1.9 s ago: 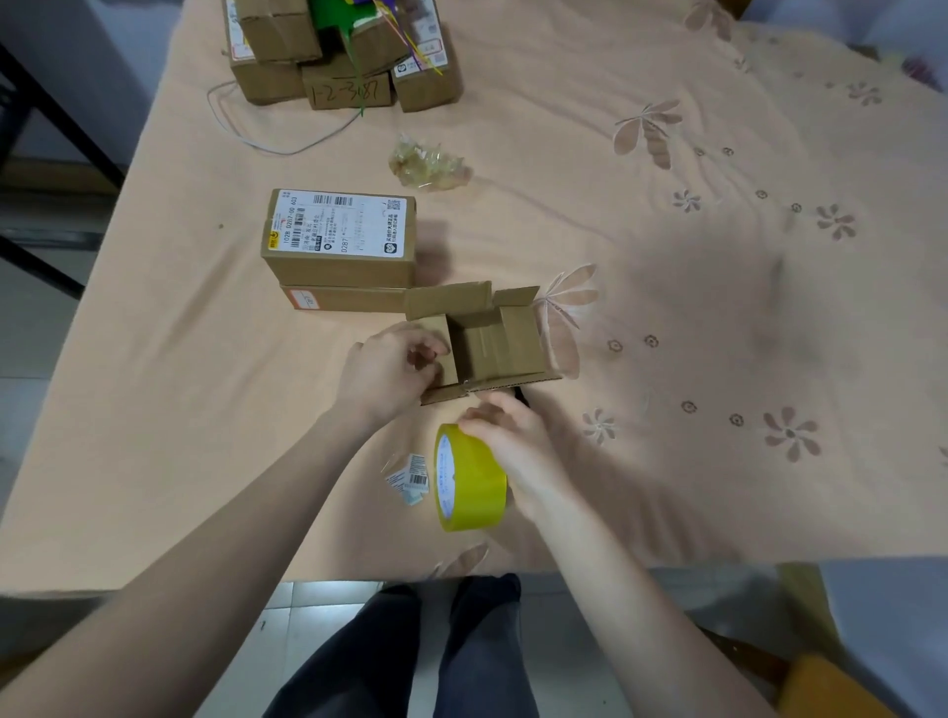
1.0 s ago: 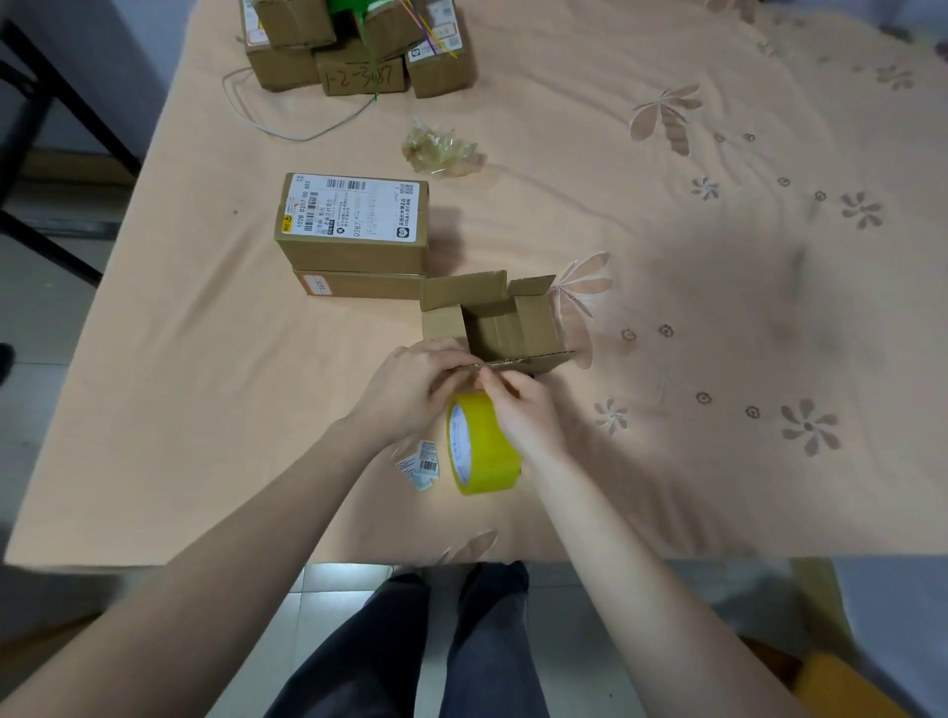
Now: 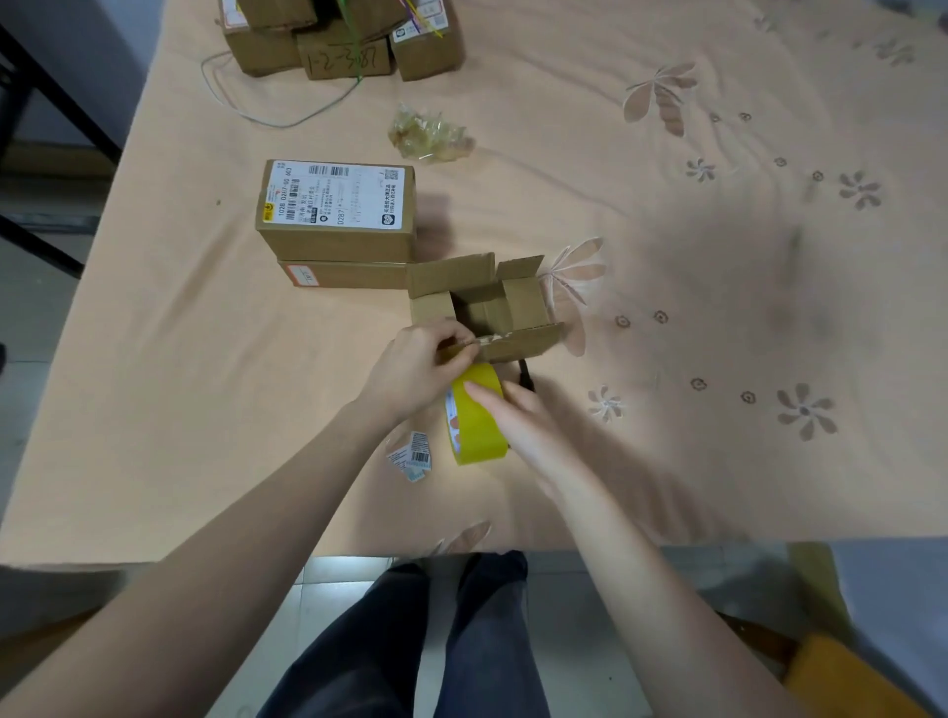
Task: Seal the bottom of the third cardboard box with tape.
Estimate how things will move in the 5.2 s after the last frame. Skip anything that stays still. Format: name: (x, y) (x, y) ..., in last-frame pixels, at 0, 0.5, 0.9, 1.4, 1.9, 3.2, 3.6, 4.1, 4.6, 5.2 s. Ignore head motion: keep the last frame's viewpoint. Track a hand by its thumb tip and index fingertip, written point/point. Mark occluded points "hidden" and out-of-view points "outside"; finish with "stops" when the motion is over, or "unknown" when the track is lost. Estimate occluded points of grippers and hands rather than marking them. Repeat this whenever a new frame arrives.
small brown cardboard box: (484, 309) (482, 311) (487, 315) (484, 312) (484, 314) (478, 310) (480, 317) (473, 314) (465, 313) (481, 331)
yellow tape roll: (477, 413) (479, 410) (472, 417) (467, 426) (467, 426) (467, 426) (467, 426) (467, 426) (474, 437) (576, 440)
black utility knife: (527, 382) (527, 382) (527, 382) (527, 382) (546, 428) (496, 360) (525, 356) (558, 338) (528, 395) (622, 381)
left hand: (472, 348)/(471, 351) (468, 337)/(464, 351) (469, 349)/(466, 353) (462, 332)/(470, 328) (480, 362)/(486, 342) (492, 389)/(484, 347) (495, 391)/(488, 345) (492, 395)/(483, 333) (453, 338)/(455, 324) (455, 357)/(466, 348)
right hand: (466, 377)/(459, 390) (460, 377)/(453, 400) (455, 370)/(452, 395) (508, 354)/(485, 384) (541, 421)/(557, 430) (497, 350)/(491, 353) (527, 352)/(521, 354) (538, 340)/(533, 354) (495, 399)/(503, 397) (571, 377)/(599, 394)

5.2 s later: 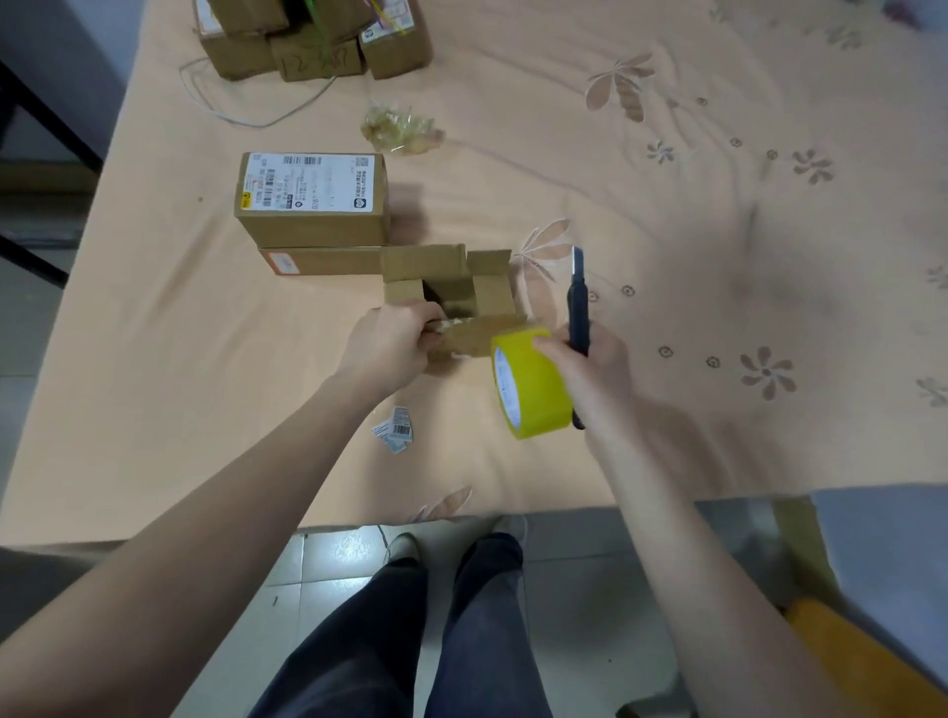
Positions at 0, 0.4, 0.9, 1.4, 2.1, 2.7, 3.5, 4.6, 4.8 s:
small brown cardboard box: (452, 303) (481, 321) (500, 314) (491, 289) stops
yellow tape roll: (532, 383) (622, 368) (598, 366) (569, 357) (535, 373) (527, 368) (532, 409) (543, 395) (552, 392)
black utility knife: (578, 335) (663, 300) (627, 294) (597, 289) (568, 306) (571, 343) (566, 326) (554, 310) (557, 306)
left hand: (429, 330)/(439, 321) (416, 283)/(446, 284) (446, 297)/(448, 263) (528, 314)/(529, 312) (512, 309)/(510, 317) (493, 294)/(497, 309) (484, 278)/(479, 289) (480, 305)/(479, 314) (481, 306)/(477, 316)
right hand: (534, 338)/(559, 350) (605, 319)/(642, 327) (573, 319)/(605, 329) (538, 306)/(574, 321) (518, 316)/(553, 334) (507, 358)/(552, 359) (511, 346)/(535, 339) (520, 335)/(534, 334) (511, 332)/(545, 333)

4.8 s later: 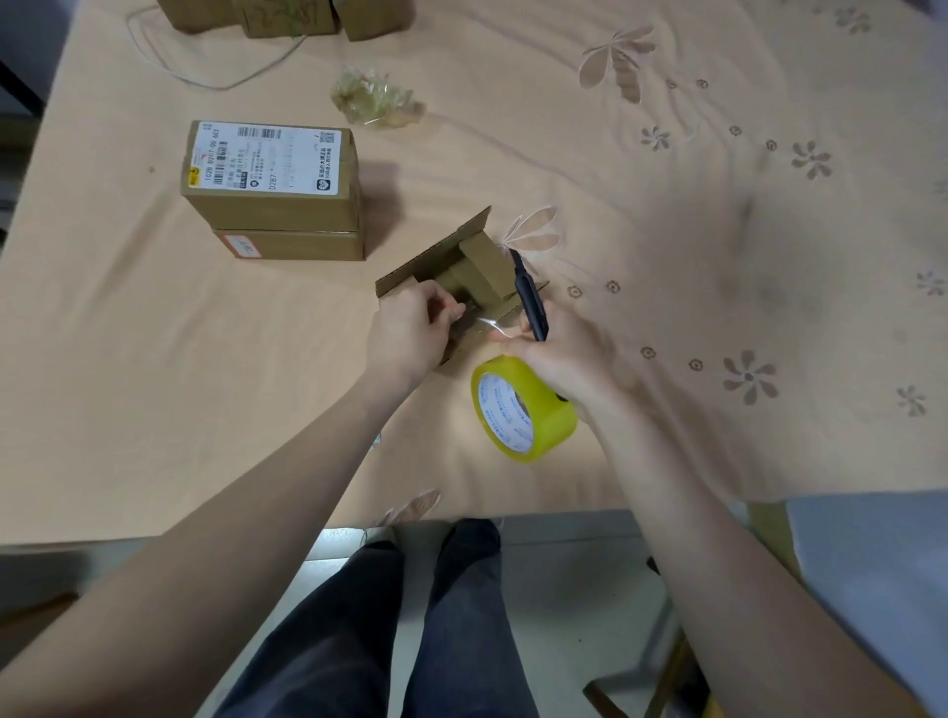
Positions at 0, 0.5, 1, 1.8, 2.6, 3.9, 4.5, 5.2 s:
small brown cardboard box: (462, 286) (459, 278) (459, 278) (457, 274) (467, 282) (463, 266) (467, 272) (470, 279)
yellow tape roll: (523, 407) (525, 401) (521, 403) (497, 397) (481, 393) (472, 365) (468, 376) (466, 373)
black utility knife: (533, 312) (532, 306) (528, 309) (519, 301) (524, 311) (510, 329) (512, 329) (526, 340)
left hand: (456, 304)/(451, 314) (468, 320)/(454, 293) (463, 314)/(432, 312) (430, 336)/(461, 300) (447, 322)/(471, 310) (472, 300)/(464, 315) (467, 291)/(454, 305) (466, 282)/(433, 319)
right hand: (485, 335)/(521, 337) (497, 334)/(526, 330) (488, 337)/(520, 331) (474, 333)/(504, 324) (469, 330)/(497, 328) (469, 335)/(492, 323) (468, 333)/(498, 331) (517, 331)/(530, 348)

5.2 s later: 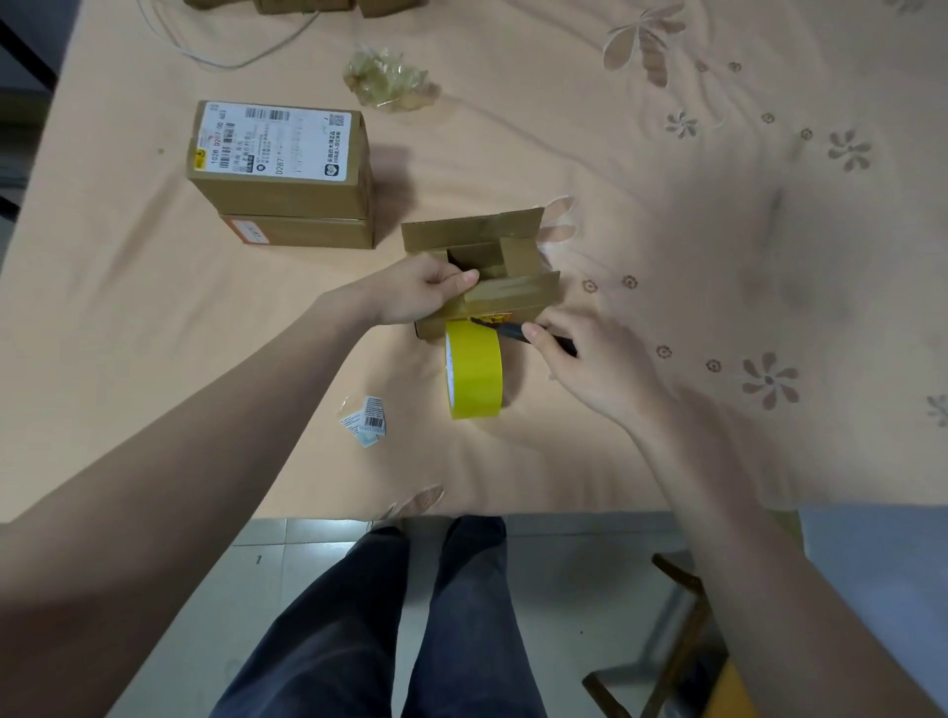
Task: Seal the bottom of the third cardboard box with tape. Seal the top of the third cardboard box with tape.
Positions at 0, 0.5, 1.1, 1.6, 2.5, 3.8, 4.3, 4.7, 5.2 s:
small brown cardboard box: (480, 272) (474, 270) (481, 274) (486, 273) (474, 273) (481, 286) (486, 292) (471, 299) (480, 295)
yellow tape roll: (474, 369) (474, 369) (474, 369) (474, 369) (511, 384) (556, 322) (554, 317) (544, 303) (520, 286)
black utility knife: (536, 336) (508, 309) (543, 310) (596, 296) (553, 337) (608, 275) (607, 268) (603, 255) (560, 238)
left hand: (476, 274)/(441, 311) (476, 275)/(436, 297) (473, 283)/(450, 312) (478, 288)/(479, 289) (457, 312)/(456, 297) (438, 288)/(439, 232) (445, 291)/(455, 275) (457, 318)/(469, 270) (439, 276)/(447, 238)
right hand: (527, 327)/(541, 344) (486, 296)/(489, 306) (539, 297)/(543, 305) (575, 294)/(577, 321) (501, 365)/(528, 355) (555, 300)/(591, 299) (554, 293)/(591, 293) (549, 286)/(587, 282) (514, 271)/(552, 264)

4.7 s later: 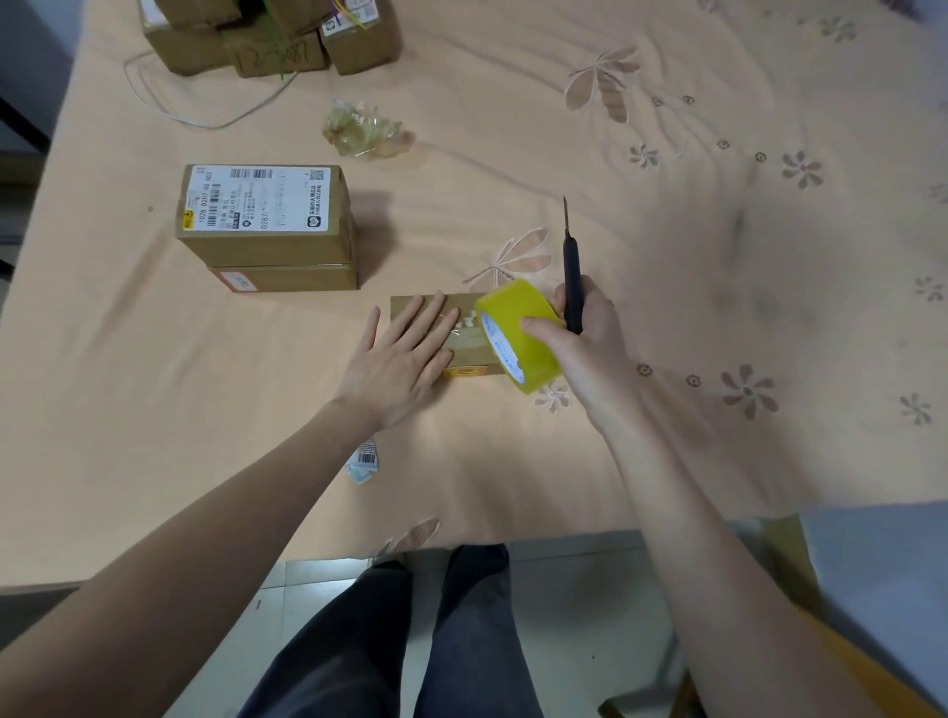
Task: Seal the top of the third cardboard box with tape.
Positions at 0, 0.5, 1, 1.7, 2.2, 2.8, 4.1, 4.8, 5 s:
yellow tape roll: (520, 336) (498, 320) (487, 326) (501, 316) (510, 322) (571, 361) (520, 340) (512, 337) (512, 337)
black utility knife: (572, 287) (532, 274) (515, 281) (527, 252) (578, 248) (576, 272) (510, 264) (502, 258) (504, 258)
left hand: (442, 352)/(450, 305) (421, 313)/(427, 276) (462, 279)/(464, 284) (405, 240)/(413, 245) (384, 248)/(390, 261) (386, 277)/(390, 277) (372, 295)/(369, 310) (396, 323)/(387, 332) (395, 323)/(389, 316)
right hand: (524, 319)/(560, 313) (491, 306)/(525, 298) (476, 315)/(487, 286) (480, 286)/(519, 269) (517, 281)/(560, 276) (532, 308)/(591, 302) (495, 296)/(522, 262) stops

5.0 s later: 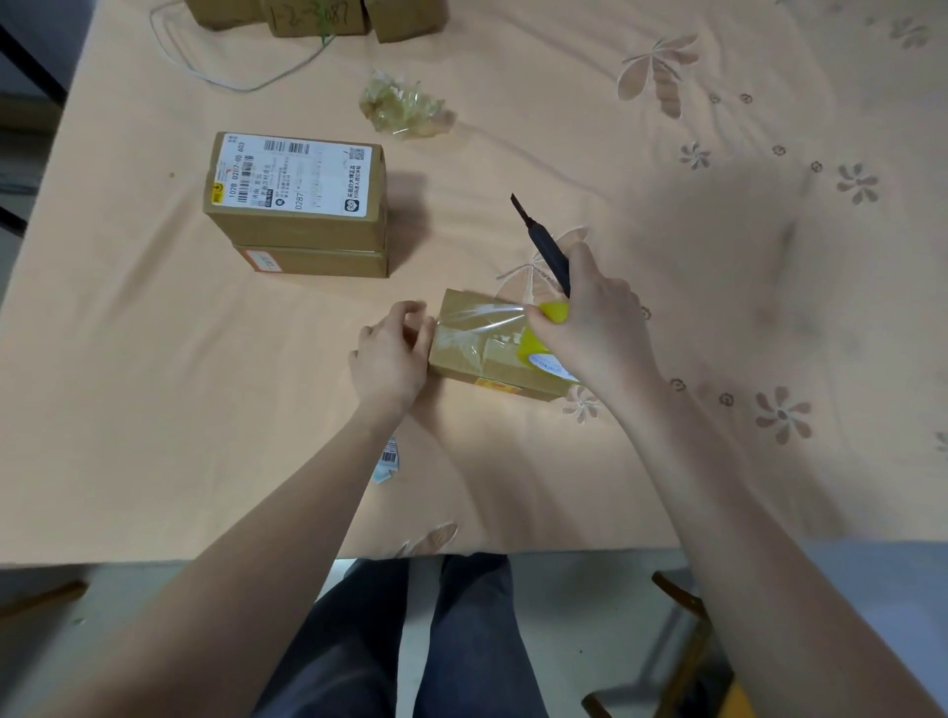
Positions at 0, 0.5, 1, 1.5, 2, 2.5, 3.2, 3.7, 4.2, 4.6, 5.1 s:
small brown cardboard box: (498, 345) (504, 343) (514, 354) (524, 366) (540, 370) (552, 376) (553, 379) (542, 376) (542, 367) (573, 377) (637, 383)
yellow tape roll: (554, 345) (555, 344) (563, 353) (567, 352) (598, 383) (626, 421) (616, 426) (608, 424) (622, 423) (672, 368) (690, 311)
black utility knife: (552, 261) (550, 259) (553, 271) (627, 295) (625, 300) (626, 333) (606, 340) (608, 339) (685, 396) (777, 349) (804, 313)
left hand: (425, 317)/(417, 308) (408, 314)/(412, 299) (476, 369)/(450, 305) (512, 394)/(469, 306) (514, 400)/(478, 299) (512, 404)/(487, 305) (510, 406)/(503, 318) (547, 433)/(542, 341) (553, 424)/(594, 343) (613, 404)/(608, 306) (646, 395)/(592, 299)
right hand: (537, 297)/(565, 268) (535, 298)/(560, 260) (535, 303)/(568, 284) (586, 305)/(614, 320) (578, 322)/(620, 326) (578, 373)/(627, 353) (572, 382)/(609, 355) (571, 378)/(611, 358) (648, 388)/(667, 409) (687, 352)/(733, 358) (658, 322)/(748, 322)

